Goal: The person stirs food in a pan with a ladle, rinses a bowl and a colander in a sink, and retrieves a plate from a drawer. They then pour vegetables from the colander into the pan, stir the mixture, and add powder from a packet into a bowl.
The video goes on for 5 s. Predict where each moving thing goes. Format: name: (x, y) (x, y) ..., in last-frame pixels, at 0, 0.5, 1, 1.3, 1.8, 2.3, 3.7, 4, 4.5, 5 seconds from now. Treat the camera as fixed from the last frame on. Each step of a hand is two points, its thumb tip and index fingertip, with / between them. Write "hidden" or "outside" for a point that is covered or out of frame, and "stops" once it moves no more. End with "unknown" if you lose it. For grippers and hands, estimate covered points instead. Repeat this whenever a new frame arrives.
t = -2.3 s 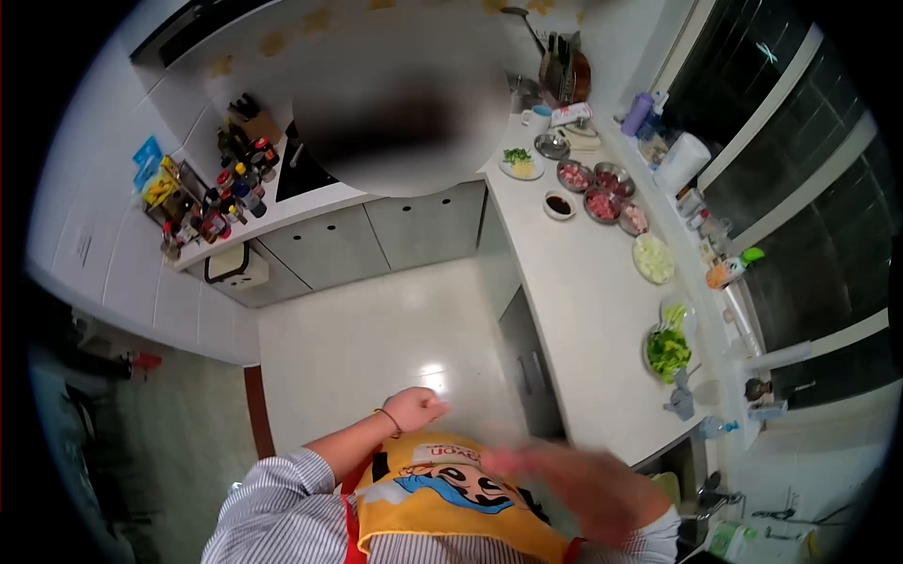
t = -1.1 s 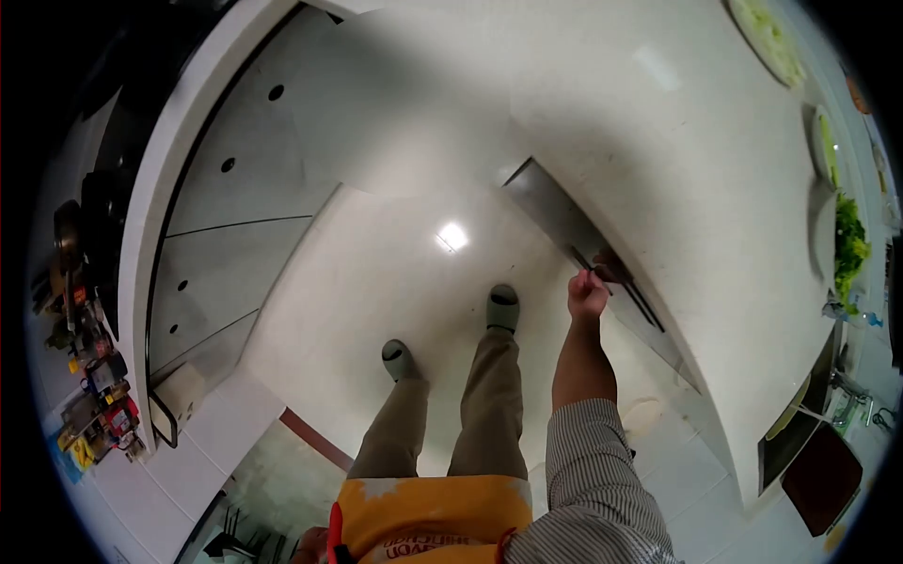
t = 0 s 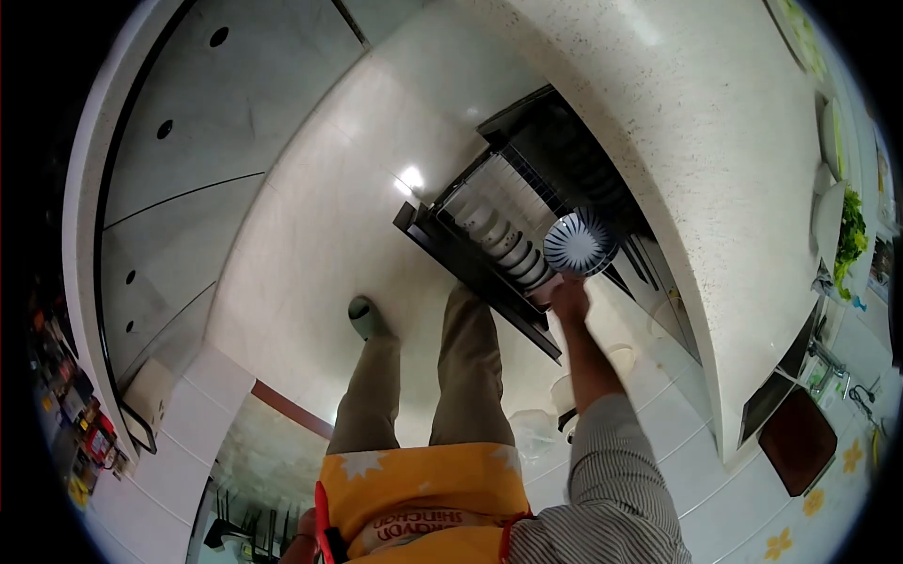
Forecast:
blue and white striped plate: (577, 243) (574, 246) (524, 377) (790, 388) (819, 144) (767, 77) stops
left hand: (326, 510)/(328, 513) (335, 525)/(337, 526) (313, 530)/(317, 529) (336, 535)/(337, 532) (366, 543)/(370, 539) (333, 533)/(331, 524) (160, 392)/(158, 386) (214, 415)/(210, 402) outside/(404, 550) outside/(389, 558)
right hand: (551, 289)/(557, 281) (570, 268)/(570, 267) (600, 437)/(596, 425) unknown

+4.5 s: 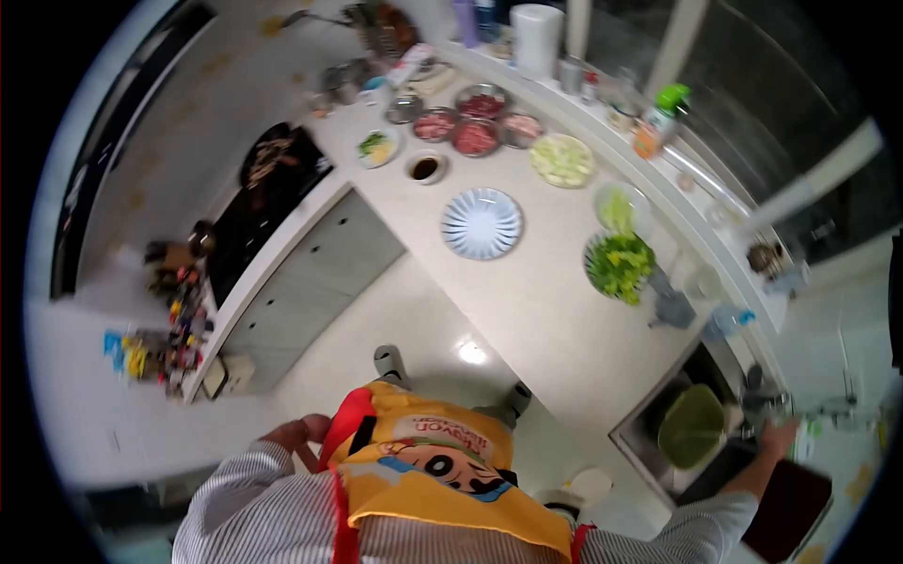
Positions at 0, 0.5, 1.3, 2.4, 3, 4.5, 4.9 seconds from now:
blue and yellow starch packet: (130, 354) (130, 354) hidden (292, 238) (384, 214) (447, 234) (523, 276)
small white packet cap: hidden hidden hidden (230, 218) (334, 180) (396, 188) (419, 202)
left hand: (334, 446)/(338, 438) (327, 455)/(327, 461) unknown
right hand: (771, 420)/(797, 416) (603, 391)/(612, 363) unknown

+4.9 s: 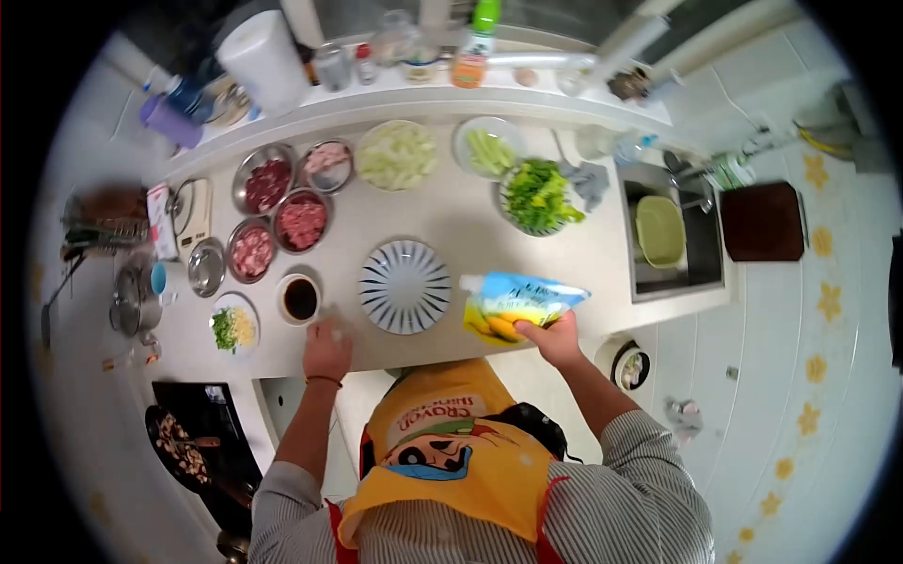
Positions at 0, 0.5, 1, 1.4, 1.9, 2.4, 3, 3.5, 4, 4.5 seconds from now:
blue and yellow starch packet: (519, 306) (656, 289) (670, 272) (516, 237) (289, 306) (282, 306) (277, 311) (278, 313) (276, 315) (280, 308)
small white packet cap: (337, 334) hidden hidden hidden (320, 343) stops
small metal spoon: (559, 145) (570, 144) (475, 210) (352, 313) (281, 322) (292, 315) stops
left hand: (345, 326)/(337, 307) (559, 144)/(568, 144) (550, 138)/(548, 135) (340, 333)/(338, 330) (266, 347)/(267, 344) (276, 341)/(278, 339) stops
right hand: (517, 322)/(522, 296) (653, 300)/(656, 286) (668, 282)/(671, 270) (532, 263)/(528, 239) (302, 319)/(303, 296) (294, 319)/(300, 298) (289, 322)/(297, 300) (291, 322)/(298, 302) (286, 328)/(295, 308) (290, 318)/(301, 300)

